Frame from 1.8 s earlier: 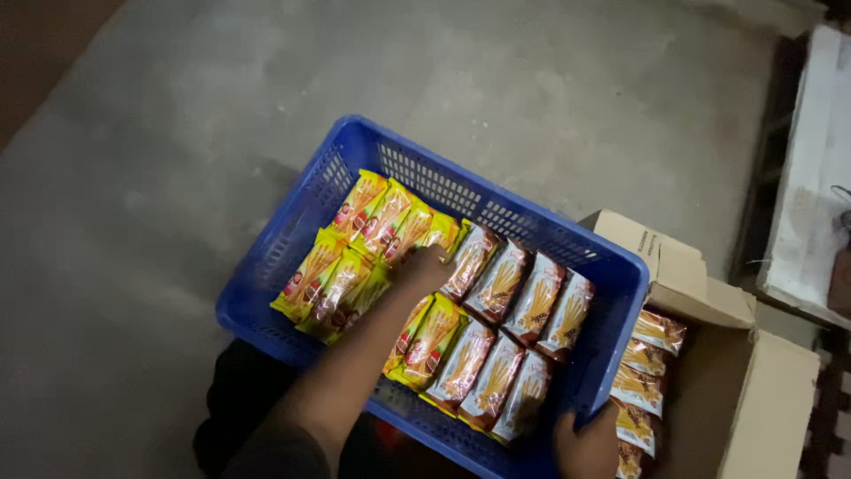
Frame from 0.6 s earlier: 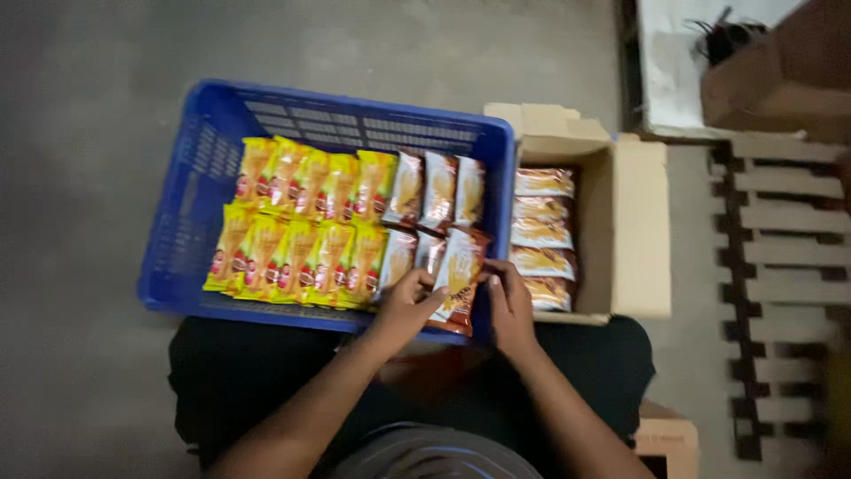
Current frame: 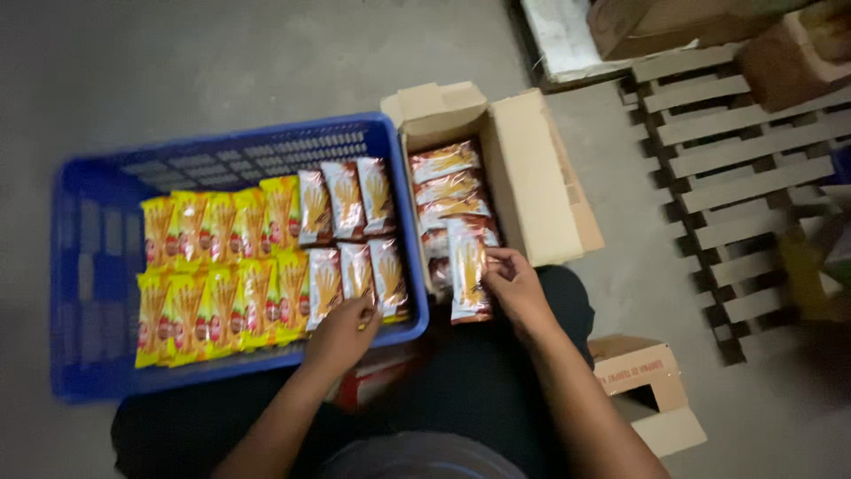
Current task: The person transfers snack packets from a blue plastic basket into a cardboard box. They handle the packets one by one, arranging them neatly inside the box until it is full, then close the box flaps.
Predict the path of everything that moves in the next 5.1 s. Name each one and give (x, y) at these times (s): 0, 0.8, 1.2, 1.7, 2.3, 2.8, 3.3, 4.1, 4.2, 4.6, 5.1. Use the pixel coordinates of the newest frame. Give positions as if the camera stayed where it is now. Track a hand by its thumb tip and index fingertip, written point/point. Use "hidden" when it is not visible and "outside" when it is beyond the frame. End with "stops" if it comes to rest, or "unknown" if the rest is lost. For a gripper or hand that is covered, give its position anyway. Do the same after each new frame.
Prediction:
brown and white snack packet: (469, 269) (438, 182) stops
brown and white snack packet: (323, 286) (323, 286) (323, 286) (323, 286) (323, 286) (323, 286) (320, 289) (318, 274) (331, 274) (387, 277) (462, 273)
left hand: (382, 314)/(375, 314) (381, 310)/(370, 326) (381, 308)/(370, 325) (384, 307)/(373, 325) (381, 303)/(374, 322) (311, 287)/(319, 283) (312, 292)/(303, 314) (299, 296)/(292, 274) (312, 301)/(304, 274) (372, 299)/(359, 267) (397, 320)/(392, 301)
right hand: (482, 273)/(485, 251) (465, 183)/(441, 170) (433, 195)/(429, 187) (414, 195)/(436, 170) (420, 223)/(426, 213) (400, 258)/(415, 234) (406, 261)/(420, 235) (403, 258)/(416, 233) (403, 257)/(416, 233) (411, 271)/(412, 252) (468, 271)/(472, 250)

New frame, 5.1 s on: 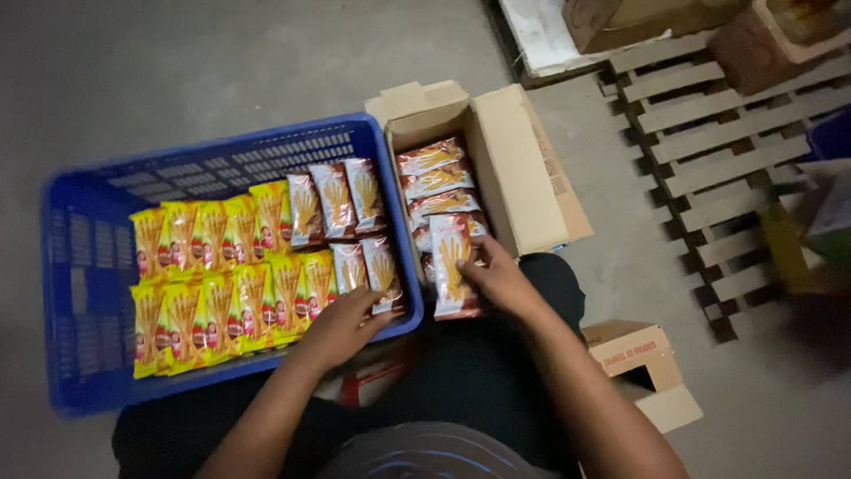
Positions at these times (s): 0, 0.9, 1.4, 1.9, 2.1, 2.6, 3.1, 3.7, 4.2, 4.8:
brown and white snack packet: (453, 265) (422, 161) (430, 150) stops
left hand: (391, 313)/(386, 295) (372, 316)/(366, 326) unknown
right hand: (459, 263)/(462, 243) (441, 160)/(423, 152) (421, 165)/(425, 138) (407, 177)/(412, 146) (406, 182)/(408, 151) (400, 198)/(404, 181) (400, 226)/(411, 214) (397, 225)/(408, 227) stops

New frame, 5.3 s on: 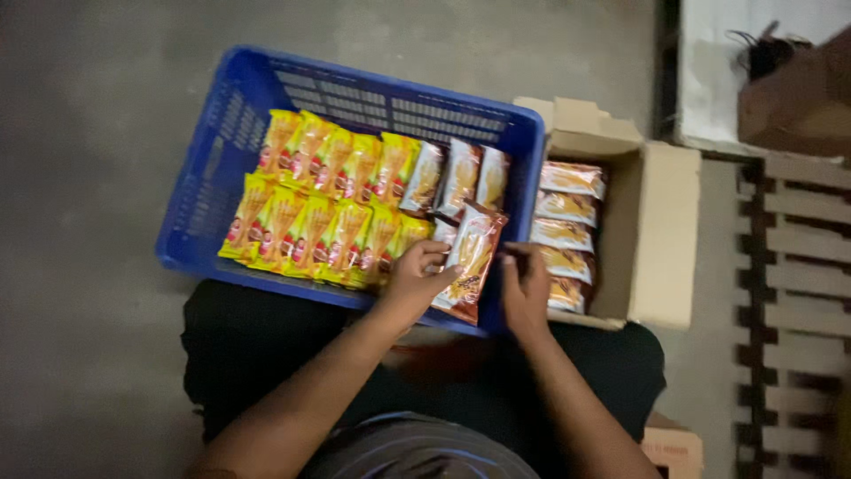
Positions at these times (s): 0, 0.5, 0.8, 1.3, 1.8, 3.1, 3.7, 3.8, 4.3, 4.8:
brown and white snack packet: (469, 262) (565, 286) (578, 260) (551, 258) (554, 259) stops
left hand: (462, 267)/(446, 247) (487, 309)/(491, 293) (448, 295)/(447, 287) (456, 295)/(448, 297) (452, 295)/(442, 301) (454, 295)/(445, 298) (373, 207)/(378, 207) (377, 207)/(381, 207) (416, 188)/(410, 194) (410, 194)/(406, 199)
right hand: (512, 256)/(512, 242) (571, 295)/(590, 272) (601, 279)/(608, 252) (550, 285)/(550, 274) (560, 291)/(555, 286) (535, 257)/(542, 242) (503, 270)/(512, 232) (504, 269)/(510, 235) (507, 274)/(513, 243) (509, 276)/(518, 251)

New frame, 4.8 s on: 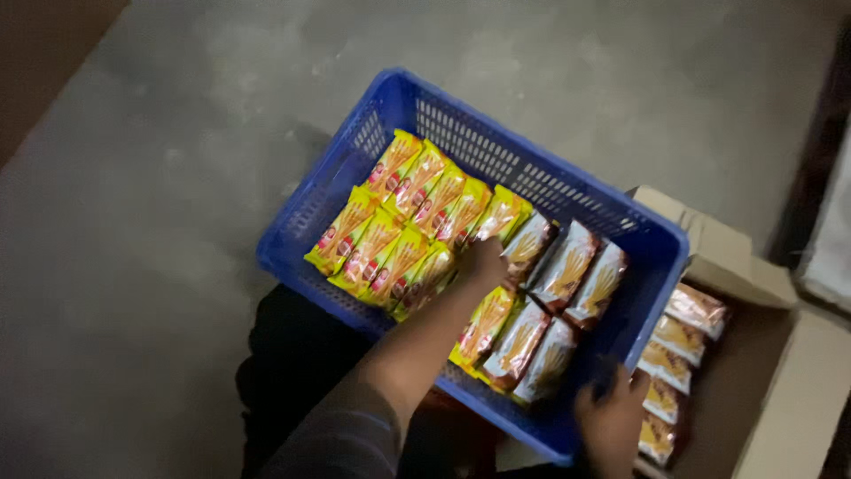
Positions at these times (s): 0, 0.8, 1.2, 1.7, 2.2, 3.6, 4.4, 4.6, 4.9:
brown and white snack packet: (527, 247) (526, 255) (573, 351) (718, 429) (667, 368) (656, 356) (666, 363) stops
left hand: (504, 258)/(498, 260) (511, 268)/(498, 253) (546, 376)/(537, 338) (529, 393)/(532, 384) (538, 399)/(533, 390) (541, 389)/(530, 387) (504, 289)/(504, 288) (519, 253)/(516, 261) (563, 262)/(546, 264)
right hand: (589, 390)/(607, 366) (588, 386)/(600, 354) (589, 380)/(607, 352) (714, 440)/(746, 420) (694, 401)/(669, 378) (628, 385)/(653, 350) (599, 385)/(633, 348) stops

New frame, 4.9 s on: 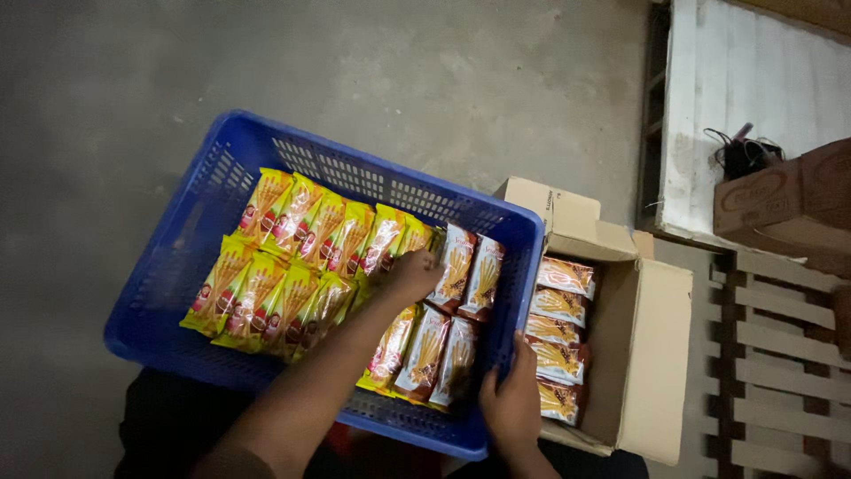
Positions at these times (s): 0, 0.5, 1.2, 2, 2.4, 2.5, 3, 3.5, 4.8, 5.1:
brown and white snack packet: (453, 265) (447, 265) (498, 380) (610, 345) (555, 304) (555, 305) (574, 316) (574, 321) (562, 313) (562, 313)
left hand: (446, 267)/(434, 271) (443, 278)/(438, 276) (482, 407)/(481, 385) (466, 433)/(462, 423) (468, 435)/(459, 430) (466, 433)/(457, 430) (466, 430)/(453, 435) (465, 431)/(453, 435) (421, 364)/(399, 367) (416, 357)/(395, 362)
right hand: (496, 370)/(518, 333) (495, 368)/(516, 333) (494, 400)/(513, 365) (616, 379)/(613, 351) (561, 337)/(549, 312) (555, 337)/(547, 314) (519, 346)/(534, 309) (519, 344)/(532, 306) (499, 378)/(528, 348) (496, 377)/(526, 346)

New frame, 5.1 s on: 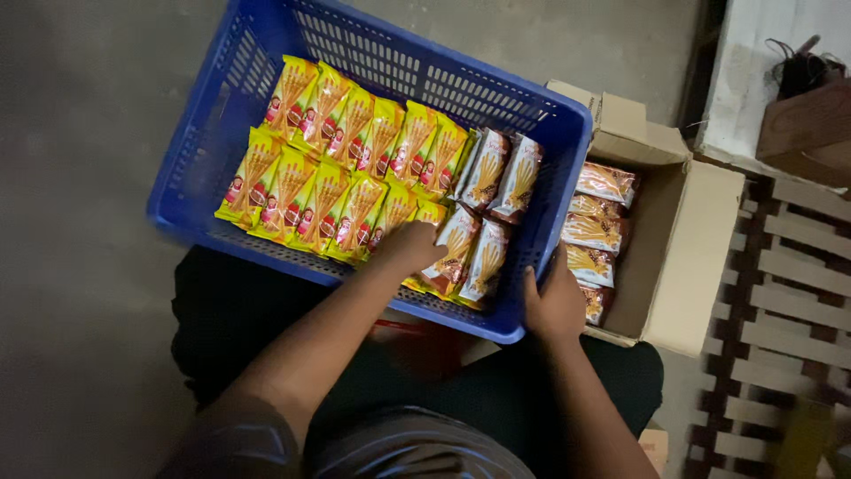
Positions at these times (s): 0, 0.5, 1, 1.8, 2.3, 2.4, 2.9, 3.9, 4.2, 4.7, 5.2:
brown and white snack packet: (451, 249) (471, 234) (533, 285) (613, 185) (596, 174) (593, 176) (595, 196) stops
left hand: (448, 251)/(426, 257) (460, 247)/(449, 210) (527, 301)/(516, 262) (468, 298)/(465, 302) (466, 294)/(451, 302) (466, 294)/(449, 301) (473, 295)/(456, 305) (478, 296)/(463, 308) (480, 292)/(467, 295) (468, 253)/(471, 259) (471, 183)/(465, 184)
right hand: (528, 269)/(560, 242) (527, 269)/(558, 243) (548, 290)/(564, 267) (645, 216)/(630, 193) (604, 204)/(583, 186) (594, 214)/(584, 184) (563, 223)/(580, 189) (572, 223)/(583, 200) (553, 230)/(567, 203) (545, 238)/(562, 217) (547, 233)/(563, 209)

